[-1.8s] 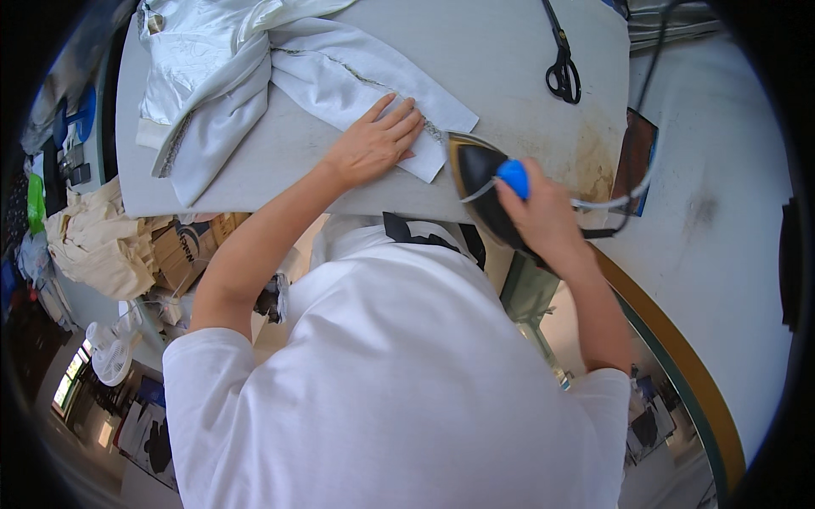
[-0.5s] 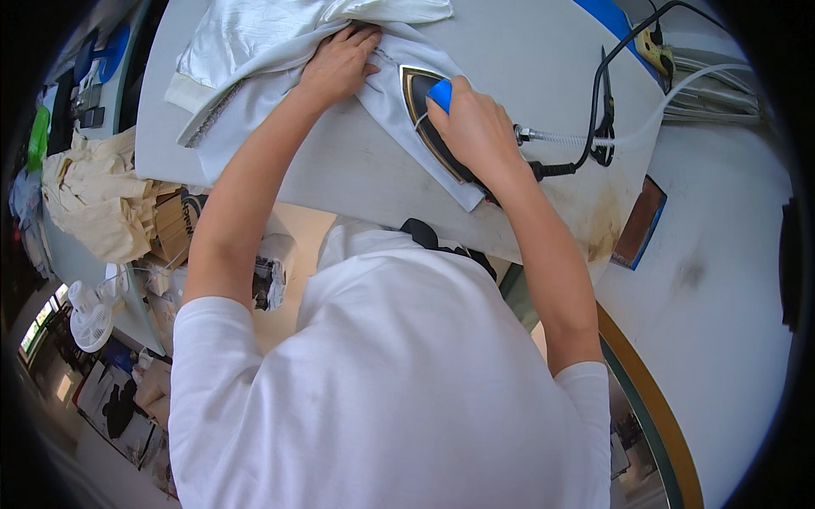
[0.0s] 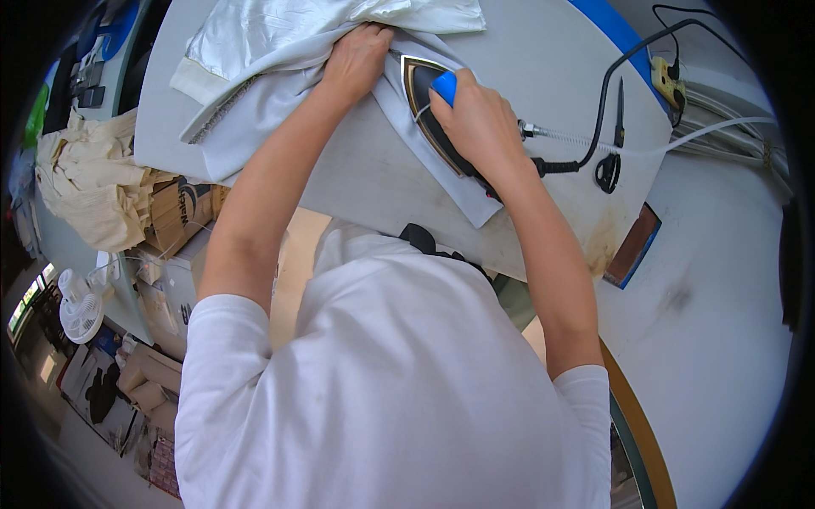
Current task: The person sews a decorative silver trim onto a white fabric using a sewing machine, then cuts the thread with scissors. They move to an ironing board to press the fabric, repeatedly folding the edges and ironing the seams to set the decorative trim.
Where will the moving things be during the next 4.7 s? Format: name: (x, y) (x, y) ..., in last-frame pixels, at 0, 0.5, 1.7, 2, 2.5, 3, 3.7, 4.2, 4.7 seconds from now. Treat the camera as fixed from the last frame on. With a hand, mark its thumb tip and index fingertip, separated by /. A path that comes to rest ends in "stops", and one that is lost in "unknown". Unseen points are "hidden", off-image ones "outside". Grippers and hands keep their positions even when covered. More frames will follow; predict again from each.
black steam iron with blue handle: (448, 117) (423, 88) (554, 287) (630, 282) (642, 265) stops
white garment with silver trim: (337, 64) (339, 70) (350, 78) (369, 52) (390, 77) (383, 81) (383, 84) (384, 89) (380, 98)
left hand: (377, 46)/(387, 36) (369, 79)/(378, 66) (390, 112)/(384, 93) (390, 68)/(368, 57) (441, 34)/(449, 10) (469, 112)/(466, 74) (392, 184)/(406, 164) (428, 173)/(446, 153) (436, 159)/(454, 144)
right hand: (437, 97)/(462, 95) (417, 67)/(445, 61) (565, 259)/(572, 264) (651, 255)/(645, 269) (662, 240)/(657, 254) (526, 282)/(525, 275) (456, 191)/(447, 182) (440, 215)/(435, 211) (477, 194)/(489, 173)

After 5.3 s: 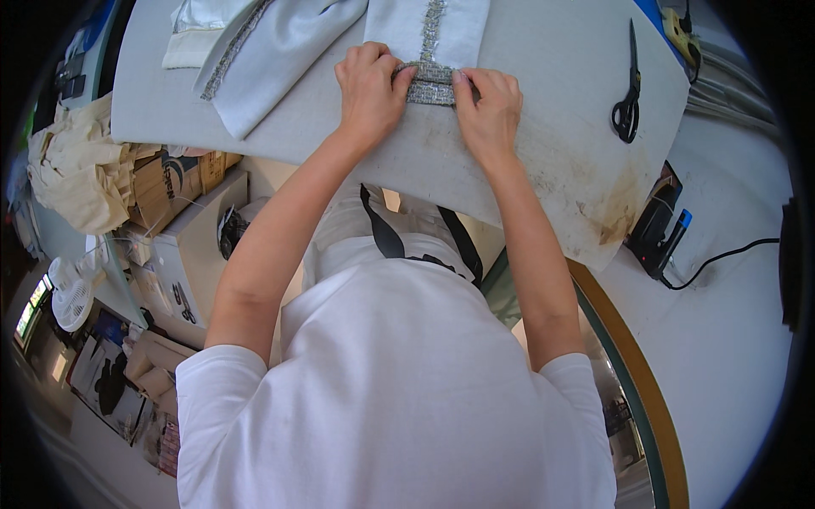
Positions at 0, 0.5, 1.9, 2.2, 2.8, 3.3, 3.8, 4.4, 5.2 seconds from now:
black steam iron with blue handle: (658, 229) (658, 229) (658, 229) (658, 229) (652, 228) (570, 201) (478, 138) (482, 133) (421, 101)
white garment with silver trim: (334, 36) (336, 32) (337, 28) (342, 24) (344, 14) (341, 28) (343, 39) (335, 39) (328, 30)
left hand: (411, 72)/(398, 67) (407, 69)/(386, 65) (430, 104)/(437, 73) (433, 104)/(442, 73) (432, 101)/(441, 74) (434, 107)/(454, 80) (423, 102)/(437, 78) (380, 69)/(371, 68) (373, 75)/(371, 67)
right hand: (454, 80)/(460, 77) (453, 73)/(461, 76) (468, 81)/(472, 82) (460, 79)/(466, 85) (674, 217)/(668, 225) (601, 189)/(594, 192) (490, 123)/(510, 127) (479, 119)/(504, 118) (423, 94)/(460, 93)

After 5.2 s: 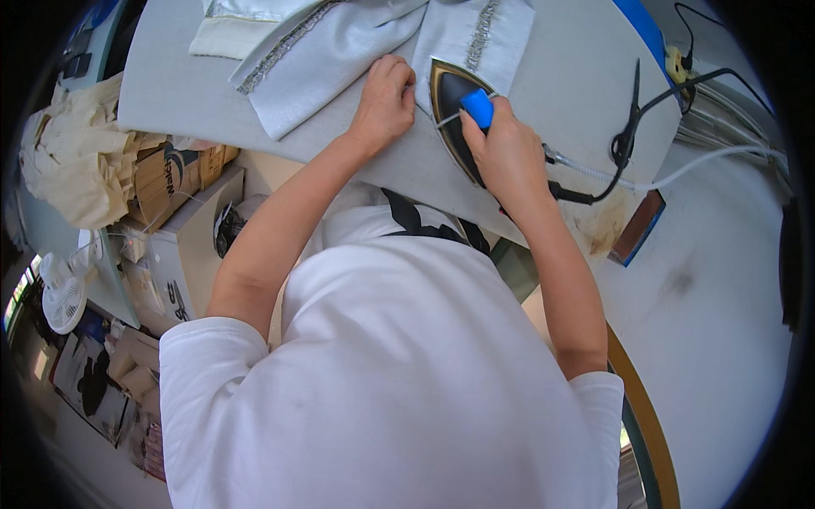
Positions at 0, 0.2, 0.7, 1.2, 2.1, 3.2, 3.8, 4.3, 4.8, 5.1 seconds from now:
black steam iron with blue handle: (469, 127) (465, 123) (470, 118) (529, 161) (612, 221) stops
white garment with silver trim: (369, 38) (371, 34) (376, 30) (372, 29) (378, 20) (383, 25) (377, 28) (389, 15) (395, 24) (389, 25)
left hand: (407, 88)/(408, 81) (406, 91)/(409, 83) (405, 92)/(418, 82) (411, 97)/(421, 86) (435, 94)/(423, 81) (459, 107)/(441, 88) (413, 108)/(405, 105) (474, 94)/(486, 61) (411, 144)/(408, 94) (426, 100)/(418, 73)
right hand: (462, 117)/(491, 119) (460, 116)/(490, 119) (460, 114)/(490, 117) (534, 136)/(551, 145) (462, 74)/(459, 64) (505, 82)/(508, 75) (464, 114)/(472, 110) (460, 106)/(471, 101) (497, 144)/(508, 114) (504, 152)/(504, 126)

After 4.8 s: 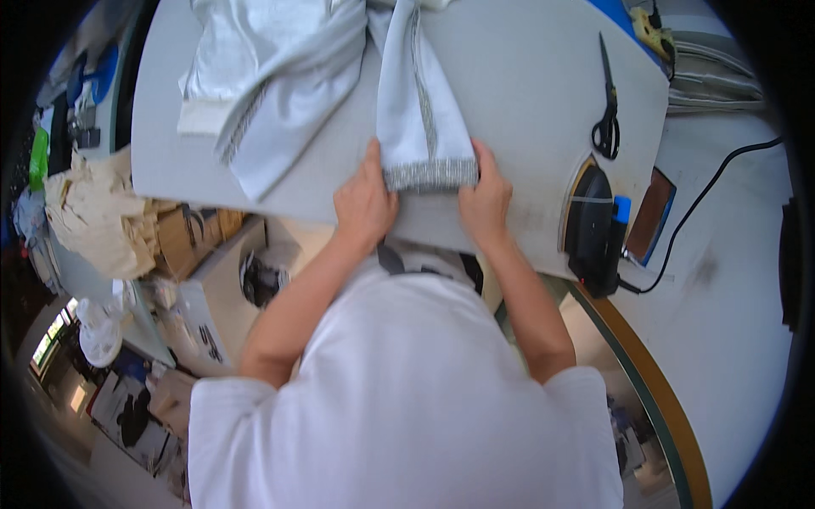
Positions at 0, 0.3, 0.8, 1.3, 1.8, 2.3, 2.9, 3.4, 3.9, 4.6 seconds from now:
white garment with silver trim: (334, 76) (328, 79) (322, 80) (322, 82) (322, 91) (324, 99) (332, 106) (328, 110) stops
left hand: (381, 183)/(367, 137) (379, 141)/(366, 117) (396, 67)/(387, 77) (365, 56)/(354, 60) (407, 85)/(399, 53) (410, 87)/(410, 59) (385, 170)/(390, 151) (382, 169)/(386, 152) (411, 187)/(421, 154) (379, 172)/(367, 172)
right hand: (465, 166)/(469, 134) (475, 173)/(471, 146) (419, 69)/(412, 79) (451, 39)/(450, 50) (455, 27)/(455, 21) (447, 66)/(437, 48) (455, 165)/(463, 154) (459, 159)/(462, 154) (460, 159)/(458, 165) (458, 164)/(467, 163)

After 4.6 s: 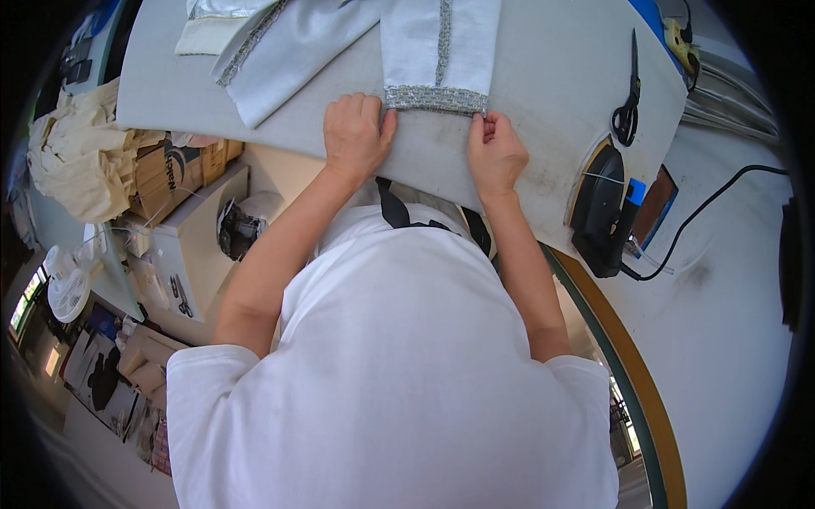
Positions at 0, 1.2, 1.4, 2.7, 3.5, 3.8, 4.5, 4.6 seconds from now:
white garment with silver trim: (346, 36) (350, 39) (350, 38) (351, 18) (349, 29) (346, 32) stops
left hand: (391, 114)/(379, 111) (396, 110)/(386, 116) (399, 110)/(389, 101) (428, 107)/(429, 92) (417, 136)/(431, 128) (416, 141)/(428, 131) (419, 137)/(432, 127) (426, 131)/(437, 124)
right hand: (475, 119)/(484, 119) (477, 116)/(483, 104) (485, 122)/(489, 116) (464, 116)/(465, 115) (453, 131)/(450, 122) (441, 127)/(444, 120) (451, 127)/(451, 120) (457, 131)/(455, 111)

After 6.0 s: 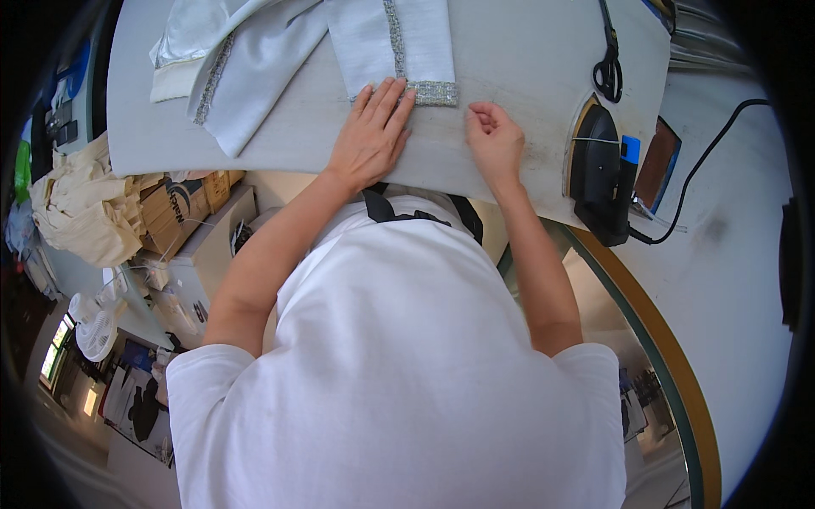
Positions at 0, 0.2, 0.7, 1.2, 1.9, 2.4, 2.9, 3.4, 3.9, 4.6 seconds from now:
black steam iron with blue handle: (602, 169) (602, 169) (602, 169) (602, 169) (602, 169) (571, 161) (494, 132) (472, 126) (469, 124) (436, 122)
white garment with silver trim: (306, 48) (306, 48) (303, 46) (303, 49) (305, 48) (306, 49) (311, 53) (342, 43) stops
left hand: (406, 130)/(412, 91) (407, 132)/(415, 93) (407, 134)/(413, 92) (411, 139)/(417, 93) (415, 136)/(425, 98) (414, 129)/(425, 95) (369, 120)/(376, 96) (370, 114)/(359, 110) (369, 109)/(366, 118) (357, 102)/(354, 109)
right hand: (466, 109)/(472, 106) (448, 107)/(455, 101) (443, 102)/(444, 102) (445, 100)/(441, 110) (474, 96)/(473, 105) (571, 132)/(581, 137) (483, 118)/(509, 113) (464, 121)/(489, 108) (461, 121)/(487, 108) (428, 128)/(459, 113)

